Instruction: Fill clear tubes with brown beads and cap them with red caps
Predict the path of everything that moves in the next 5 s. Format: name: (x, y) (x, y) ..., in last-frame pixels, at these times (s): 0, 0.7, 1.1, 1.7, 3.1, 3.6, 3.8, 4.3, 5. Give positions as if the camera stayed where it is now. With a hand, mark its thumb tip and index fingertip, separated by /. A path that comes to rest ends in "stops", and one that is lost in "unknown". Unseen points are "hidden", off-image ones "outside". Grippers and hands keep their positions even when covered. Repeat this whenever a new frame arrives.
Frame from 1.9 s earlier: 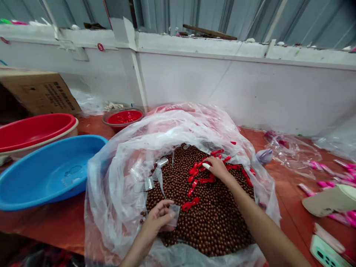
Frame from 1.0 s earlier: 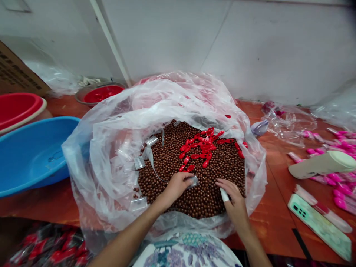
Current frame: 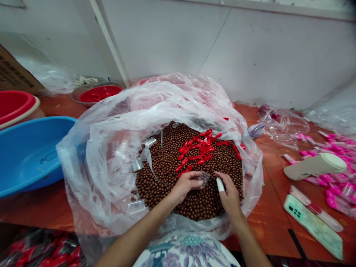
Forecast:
clear plastic tube: (204, 179) (197, 173) (193, 176) (200, 185) (198, 190) (190, 201) (188, 201) (189, 204) (237, 177)
red cap: hidden hidden (201, 162) (205, 173) (199, 181) (192, 191) (190, 191) (191, 195) (234, 169)
left hand: (205, 183)/(204, 174) (197, 180)/(198, 168) (194, 183)/(195, 171) (199, 191)/(201, 180) (198, 193)/(200, 182) (190, 179)/(200, 187) (192, 184)/(200, 189) (192, 187)/(200, 188) (144, 157)/(146, 149)
right hand: (221, 182)/(215, 173) (216, 169)/(206, 159) (211, 166)/(201, 158) (209, 176)/(205, 171) (197, 197)/(200, 179) (194, 210)/(194, 190) (194, 209)/(199, 186) (192, 213)/(191, 191) (208, 181)/(199, 171)

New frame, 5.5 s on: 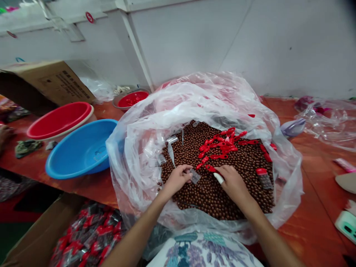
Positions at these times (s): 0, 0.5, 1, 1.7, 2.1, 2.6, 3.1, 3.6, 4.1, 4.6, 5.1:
clear plastic tube: (194, 176) (213, 178) (224, 181) (227, 180) (227, 180) (231, 183) (229, 182) (229, 186) (228, 187) (226, 192) (221, 191)
red cap: (211, 169) (239, 175) (249, 178) (247, 180) (241, 180) (240, 181) (242, 181) (237, 181) (236, 185) (229, 185) (226, 185)
left hand: (193, 174)/(193, 168) (211, 177)/(210, 173) (222, 180)/(220, 176) (227, 180)/(222, 176) (227, 181)/(222, 176) (230, 183)/(226, 178) (226, 184)/(223, 179) (229, 191)/(228, 184) (227, 192)/(225, 185) (226, 198)/(222, 192) (232, 195)/(232, 198)
right hand: (220, 175)/(213, 169) (243, 186)/(239, 177) (248, 185)/(251, 174) (247, 187)/(248, 174) (244, 187)/(243, 176) (246, 188)/(245, 176) (242, 188)/(242, 174) (241, 190)/(238, 176) (232, 196)/(237, 178) (226, 199)/(230, 179) (223, 208)/(227, 180)

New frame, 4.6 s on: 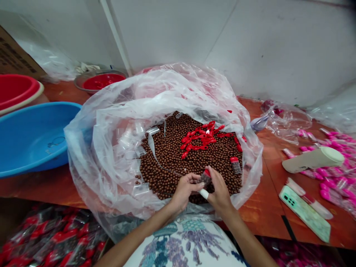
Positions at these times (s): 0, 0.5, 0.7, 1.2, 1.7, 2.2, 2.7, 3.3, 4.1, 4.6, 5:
clear plastic tube: (205, 179) (200, 178) (202, 183) (196, 185) (194, 185) (191, 183) (192, 181) (195, 183) (222, 174) (234, 167) (234, 167)
clear plastic tube: hidden hidden hidden hidden hidden hidden hidden hidden hidden (153, 152) (181, 168)
red cap: (207, 173) (205, 173) (206, 179) (201, 178) (200, 179) (197, 175) (198, 175) (199, 175) (227, 167) (235, 160) (235, 160)
left hand: (204, 184)/(201, 180) (209, 181)/(209, 183) (202, 172)/(207, 184) (199, 169)/(204, 186) (197, 169)/(201, 183) (193, 168)/(203, 178) (193, 165)/(199, 179) (194, 166)/(204, 181) (160, 158)/(166, 151) (153, 153)/(156, 147) (182, 168)/(185, 165)
right hand: (204, 186)/(209, 167) (201, 193)/(206, 168) (200, 193)/(203, 171) (211, 188)/(202, 176) (211, 186)/(206, 172) (215, 173)/(213, 165) (206, 184)/(206, 167) (195, 193)/(200, 169) (220, 180)/(226, 163) (213, 170)/(205, 157) (207, 154)/(201, 149)

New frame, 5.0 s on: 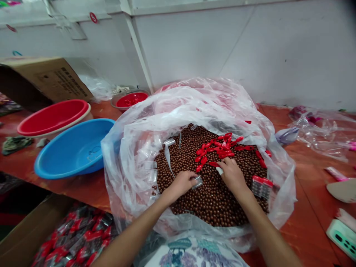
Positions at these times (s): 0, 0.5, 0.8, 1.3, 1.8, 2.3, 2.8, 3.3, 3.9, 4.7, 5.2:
clear plastic tube: (196, 182) (215, 178) (219, 179) (219, 183) (221, 182) (226, 182) (224, 189) (221, 191) (217, 196) (213, 201) (215, 207)
red cap: (214, 164) (242, 186) (239, 184) (238, 185) (243, 186) (242, 185) (232, 181) (228, 185) (222, 188) (216, 193) (216, 198)
left hand: (197, 182)/(200, 178) (217, 179)/(218, 176) (221, 181)/(221, 176) (219, 184)/(220, 178) (220, 183)/(224, 178) (226, 184)/(227, 177) (224, 191)/(226, 183) (223, 193)/(224, 185) (216, 186)/(221, 191) (207, 181)/(221, 185) (215, 190)/(220, 187)
right hand: (224, 169)/(217, 163) (241, 185)/(245, 177) (243, 192)/(246, 189) (240, 193)/(241, 183) (248, 193)/(245, 184) (247, 192)/(245, 183) (238, 189)/(237, 174) (236, 196)/(230, 183) (217, 205)/(222, 186) (213, 213)/(221, 183) (211, 214)/(214, 191)

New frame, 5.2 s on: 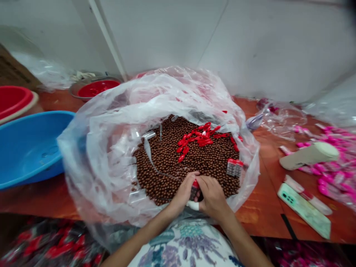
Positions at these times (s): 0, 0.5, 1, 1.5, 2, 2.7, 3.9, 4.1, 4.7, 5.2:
clear plastic tube: (194, 192) (224, 171) stops
clear plastic tube: hidden hidden hidden hidden hidden hidden (180, 171) (185, 171) (194, 171) (199, 171)
red cap: (195, 184) (224, 163) stops
red cap: (181, 158) (179, 158) (187, 167) hidden hidden hidden hidden hidden hidden hidden
red cap: hidden hidden hidden hidden hidden (187, 161) (206, 179) (208, 176) (214, 171) (214, 167)
left hand: (194, 176)/(199, 174) (180, 163)/(180, 156) (184, 174)/(188, 167) unknown
right hand: (191, 198)/(193, 178) (217, 175)/(222, 160) (196, 169)/(191, 158) (196, 182)/(190, 174) (210, 149)/(205, 140) (202, 165)/(191, 161) (213, 184)/(210, 177) (216, 184)/(211, 173) (219, 178)/(217, 171) (215, 176)/(215, 167)

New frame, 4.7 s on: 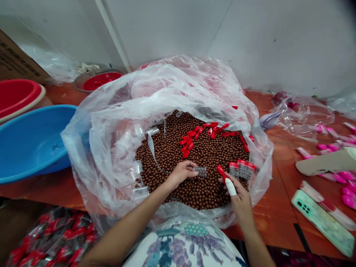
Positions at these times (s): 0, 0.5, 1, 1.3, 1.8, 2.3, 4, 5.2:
clear plastic tube: (200, 171) (205, 172) (211, 173) (211, 174) (205, 179) (207, 182) (237, 165) (237, 159)
clear plastic tube: hidden hidden hidden hidden hidden hidden (134, 171) (183, 164)
red cap: (221, 173) (222, 169) (229, 171) (222, 168) (213, 173) (211, 174) (245, 165) (245, 157)
left hand: (199, 174)/(198, 168) (203, 176)/(202, 170) (209, 176)/(208, 170) (207, 180)/(206, 172) (204, 185)/(201, 177) (198, 179)/(200, 180) (136, 169)/(142, 163) (180, 161)/(183, 158)
right hand: (227, 182)/(225, 173) (222, 179)/(223, 168) (228, 180)/(230, 168) (221, 177)/(224, 165) (215, 182)/(214, 170) (204, 189)/(211, 171) (237, 167)/(253, 152) (208, 175)/(197, 170)

